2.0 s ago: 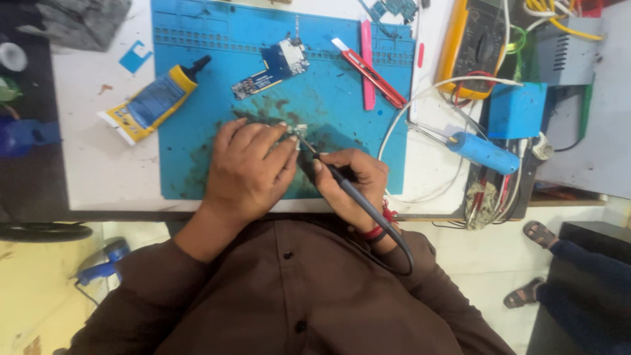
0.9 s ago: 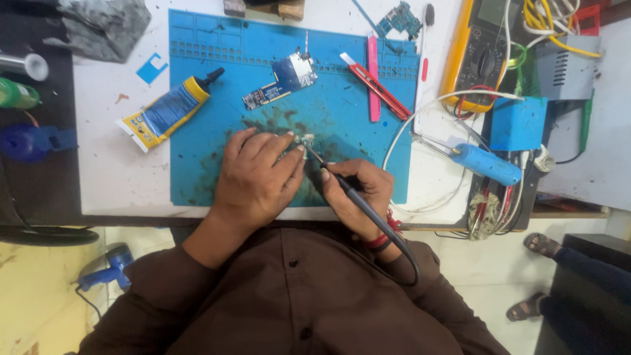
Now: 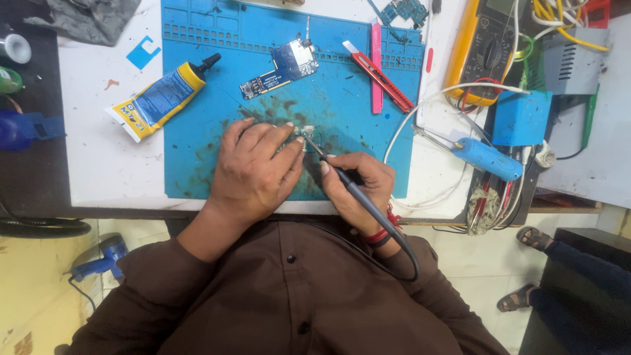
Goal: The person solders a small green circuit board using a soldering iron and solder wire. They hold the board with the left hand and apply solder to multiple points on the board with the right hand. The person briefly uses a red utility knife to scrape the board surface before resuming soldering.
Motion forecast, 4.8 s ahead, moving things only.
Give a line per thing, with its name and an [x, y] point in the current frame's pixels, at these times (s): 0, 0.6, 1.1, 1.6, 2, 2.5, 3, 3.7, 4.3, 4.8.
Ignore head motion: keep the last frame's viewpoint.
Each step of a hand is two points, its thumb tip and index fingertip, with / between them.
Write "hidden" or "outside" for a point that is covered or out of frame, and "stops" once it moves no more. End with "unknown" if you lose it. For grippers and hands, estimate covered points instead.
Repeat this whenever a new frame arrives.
grey soldering iron: [352, 187] [351, 186] [351, 186] [352, 186] [352, 187] [354, 186] [379, 168] [381, 200] [360, 186] [356, 185]
small green circuit board: [305, 136] [303, 135] [305, 136] [305, 136] [305, 135] [305, 135] [307, 139] [308, 149] [311, 141] [309, 136]
right hand: [326, 165]/[332, 160] [325, 164]/[331, 161] [319, 153]/[325, 147] [321, 157]/[329, 153] [320, 156]/[327, 151] [325, 158]/[334, 153] [355, 136]/[360, 134] [355, 176]/[363, 163] [334, 162]/[340, 158] [330, 161]/[339, 159]

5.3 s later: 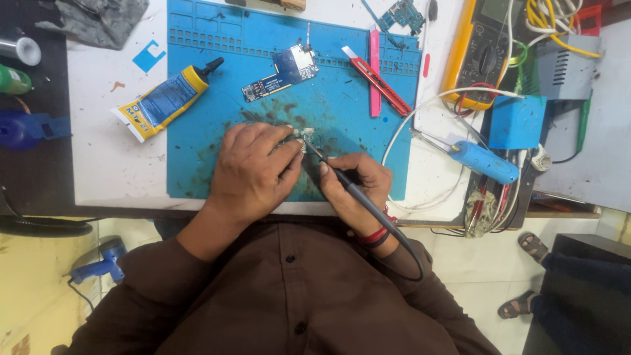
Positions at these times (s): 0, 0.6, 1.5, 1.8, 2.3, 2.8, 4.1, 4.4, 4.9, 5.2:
grey soldering iron: [350, 187] [349, 188] [348, 188] [349, 188] [348, 188] [347, 188] [348, 189] [349, 188] [349, 188] [370, 182]
left hand: [300, 156]/[297, 143] [300, 156]/[296, 143] [299, 156]/[296, 143] [299, 156]/[296, 143] [299, 156]/[296, 143] [299, 156]/[296, 143] [299, 156]/[296, 143] [300, 156]/[297, 143] [300, 156]/[297, 143] [301, 156]/[306, 132]
right hand: [325, 164]/[332, 163] [322, 165]/[331, 164] [323, 166]/[330, 162] [322, 166]/[331, 162] [322, 164]/[330, 161] [322, 166]/[328, 163] [323, 166]/[329, 164] [324, 166]/[329, 163] [324, 166]/[330, 163] [352, 160]/[361, 152]

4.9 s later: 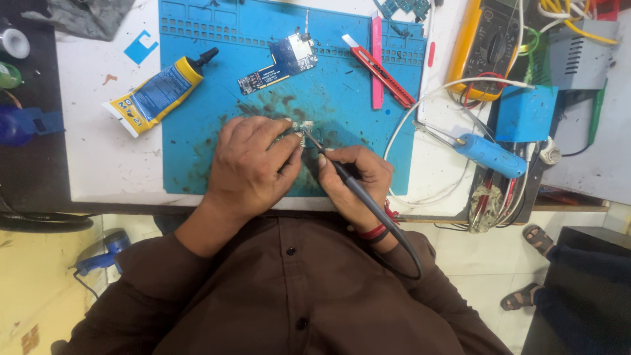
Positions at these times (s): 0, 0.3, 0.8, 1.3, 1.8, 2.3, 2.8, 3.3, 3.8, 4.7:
grey soldering iron: [350, 181] [372, 176] [378, 177] [352, 182] [347, 180] stops
small green circuit board: [304, 132] [301, 134] [298, 126] [289, 115] stops
left hand: [299, 149]/[296, 136] [300, 150]/[305, 124] [320, 164]/[301, 120] [299, 155]/[291, 116] [300, 152]/[293, 133] stops
right hand: [324, 159]/[330, 156] [353, 153]/[362, 145] [357, 151]/[367, 144] [327, 159]/[335, 156] [321, 157]/[328, 153] stops

